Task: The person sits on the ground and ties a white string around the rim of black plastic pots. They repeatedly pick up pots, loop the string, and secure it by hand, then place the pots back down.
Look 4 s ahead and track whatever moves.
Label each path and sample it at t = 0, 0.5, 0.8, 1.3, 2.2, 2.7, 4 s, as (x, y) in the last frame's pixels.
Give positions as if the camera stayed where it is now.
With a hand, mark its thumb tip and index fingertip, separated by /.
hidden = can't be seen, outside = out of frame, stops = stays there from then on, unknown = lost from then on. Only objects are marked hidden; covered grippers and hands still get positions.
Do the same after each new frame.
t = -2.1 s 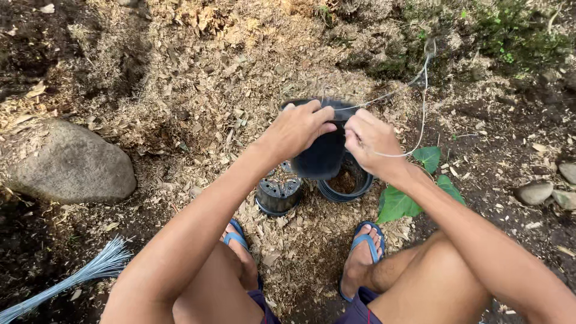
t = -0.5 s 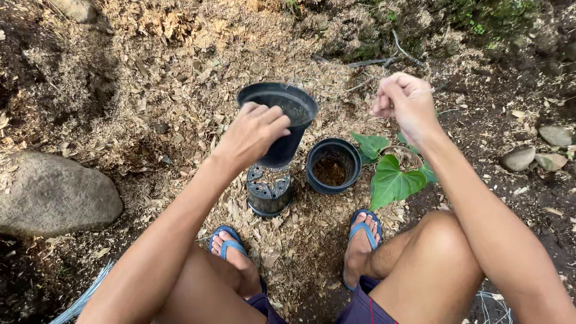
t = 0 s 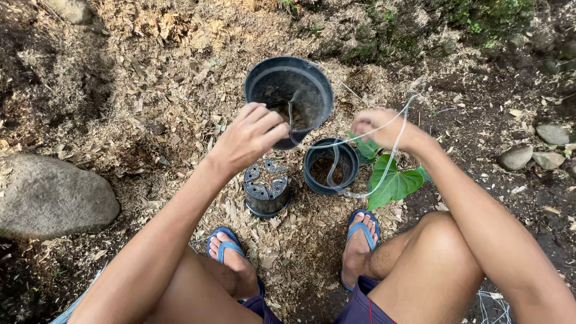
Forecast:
black plastic pot: (289, 101) (329, 150) (319, 102) (310, 81) (291, 89) (288, 87) (295, 126)
white wire string hanger: (378, 148) (406, 215) hidden hidden (270, 69) (254, 64) (260, 75)
left hand: (279, 131)/(284, 128) (305, 170)/(307, 164) (260, 145)/(247, 147) (304, 135)/(283, 103) (297, 135)/(291, 112) (290, 124)/(286, 125) (286, 149)/(288, 140)
right hand: (356, 126)/(354, 132) (349, 121)/(353, 136) (354, 113)/(348, 122) (332, 112)/(326, 121) (317, 119)/(313, 131) (311, 125)/(307, 130) (319, 145)/(317, 140)

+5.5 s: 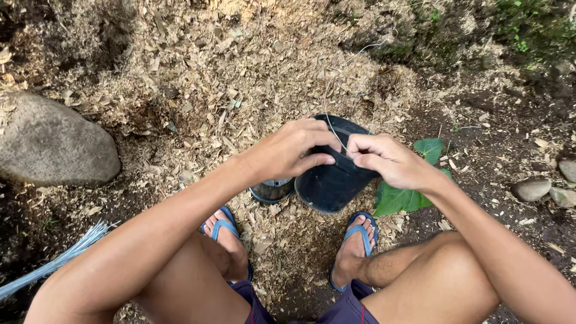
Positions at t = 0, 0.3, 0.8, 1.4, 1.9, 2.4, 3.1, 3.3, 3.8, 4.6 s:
black plastic pot: (335, 167) (324, 147) (337, 129) (331, 142) (343, 155) (350, 173) (314, 142) (303, 138) (309, 130) (320, 121)
white wire string hanger: (328, 90) (315, 83) (312, 68) (319, 69) (342, 79) (349, 100) (328, 98) (323, 96) (316, 90) (367, 84)
left hand: (329, 164)/(334, 152) (323, 158)/(330, 149) (327, 146)/(332, 136) (326, 153)/(334, 142) (333, 163)/(337, 153) (331, 185)/(344, 180) (318, 172)/(328, 166) (318, 170)/(320, 163) (319, 169)/(321, 160) (327, 166)/(337, 155)
right hand: (358, 162)/(362, 163) (364, 146)/(366, 147) (366, 146)/(365, 139) (359, 156)/(357, 149) (360, 168)/(362, 163) (361, 188)/(366, 184) (346, 168)/(354, 166) (340, 167)/(348, 167) (351, 156)/(339, 159) (353, 129)/(353, 138)

